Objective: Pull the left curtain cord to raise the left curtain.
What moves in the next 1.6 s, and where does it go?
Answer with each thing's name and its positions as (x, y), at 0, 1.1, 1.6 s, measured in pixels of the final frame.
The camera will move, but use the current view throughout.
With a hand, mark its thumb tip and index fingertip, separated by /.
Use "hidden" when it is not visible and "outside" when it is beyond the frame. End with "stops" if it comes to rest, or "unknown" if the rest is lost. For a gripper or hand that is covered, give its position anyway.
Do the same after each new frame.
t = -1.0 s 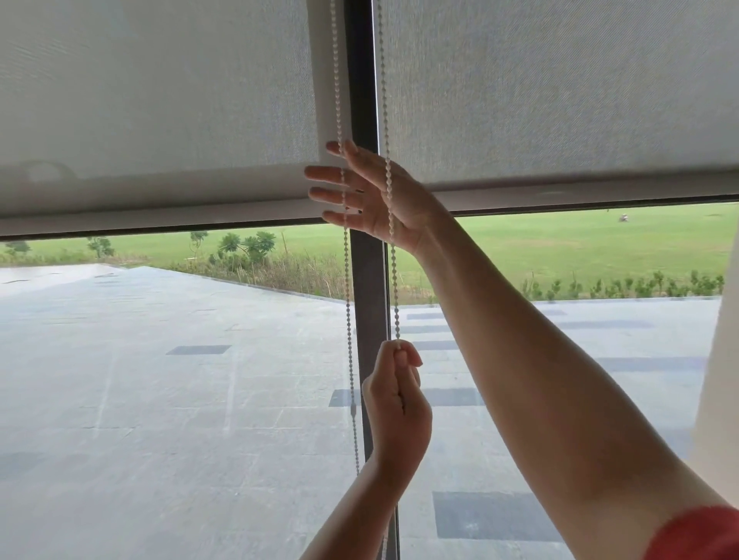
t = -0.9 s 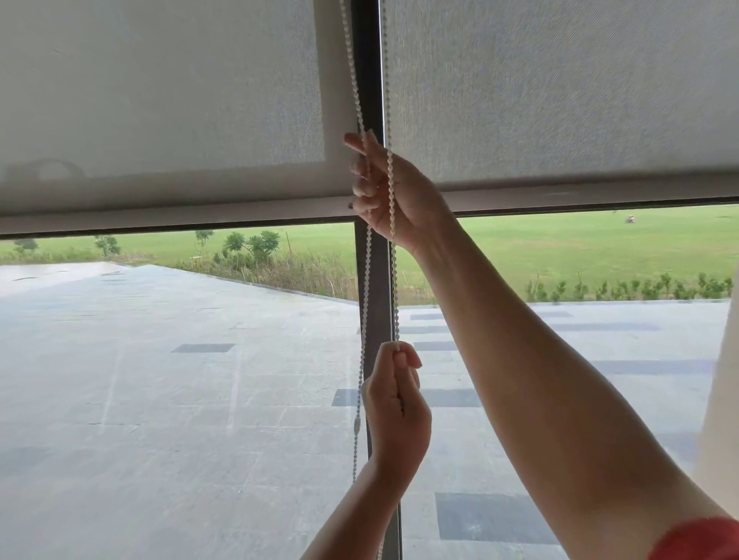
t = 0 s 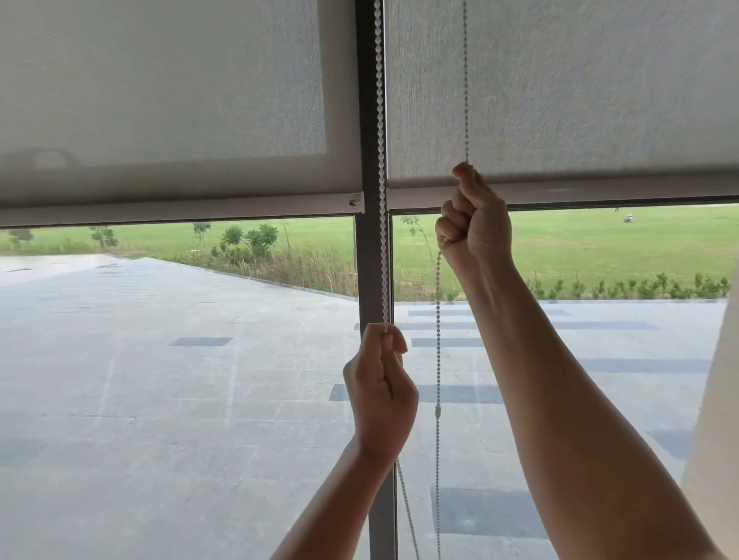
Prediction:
white beaded curtain cord loop: (385, 283) (417, 282) (434, 284)
left hand: (376, 340)/(400, 347) (408, 340)/(429, 347) (418, 331)/(437, 345)
right hand: (456, 177)/(454, 175) (440, 179)/(434, 178) (432, 125)/(404, 124)

